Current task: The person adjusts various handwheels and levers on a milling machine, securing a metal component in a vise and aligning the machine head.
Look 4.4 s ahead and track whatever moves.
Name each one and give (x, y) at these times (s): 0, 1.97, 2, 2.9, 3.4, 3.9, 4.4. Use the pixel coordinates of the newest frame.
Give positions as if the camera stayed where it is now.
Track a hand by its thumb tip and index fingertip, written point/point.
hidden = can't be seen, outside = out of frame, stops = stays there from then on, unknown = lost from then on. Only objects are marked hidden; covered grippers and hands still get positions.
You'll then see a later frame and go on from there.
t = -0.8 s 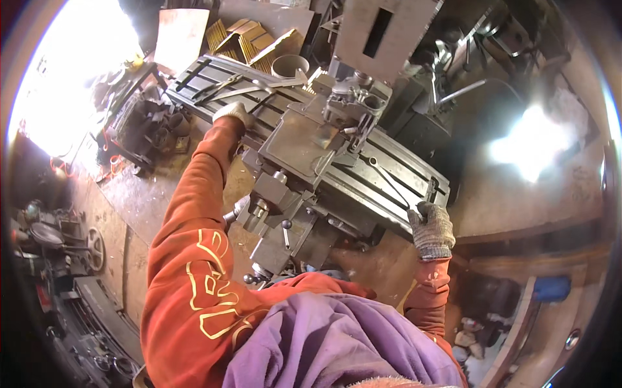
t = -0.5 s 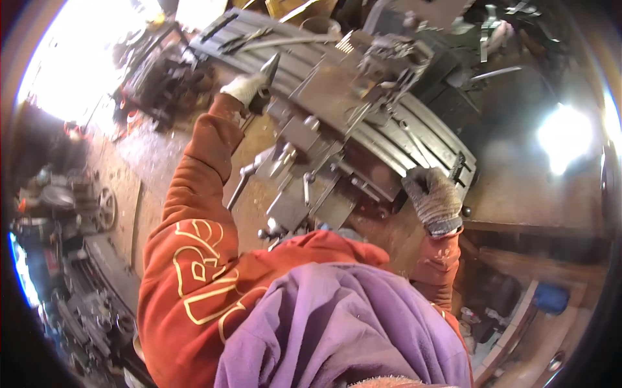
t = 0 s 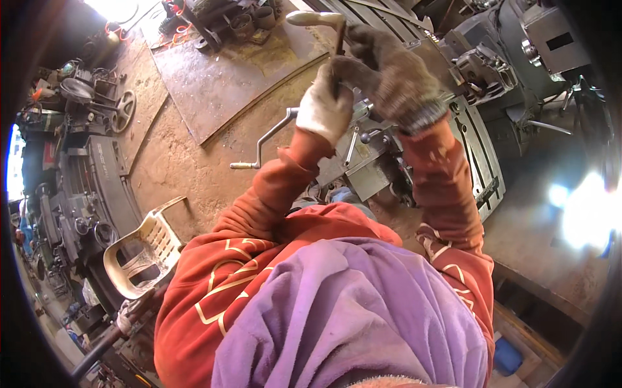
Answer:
metal vise crank handle: (332, 31) (272, 55) (274, 56) (320, 94) hidden hidden hidden
finned metal cylinder head: (481, 71) (481, 71) (481, 71) (486, 126) (463, 130) (469, 157) (431, 221)
left hand: (347, 87)/(346, 73) (346, 84)/(343, 73) (352, 86)/(348, 73) (315, 65)/(321, 74) (456, 128)/(431, 107) (445, 91)/(438, 69) (388, 184)/(387, 181)
right hand: (348, 62)/(350, 45) (204, 41)/(224, 26) (219, 44)/(234, 32) (481, 120)/(506, 121) (454, 153)/(488, 130) (471, 173)/(494, 155) (436, 212)/(438, 188)

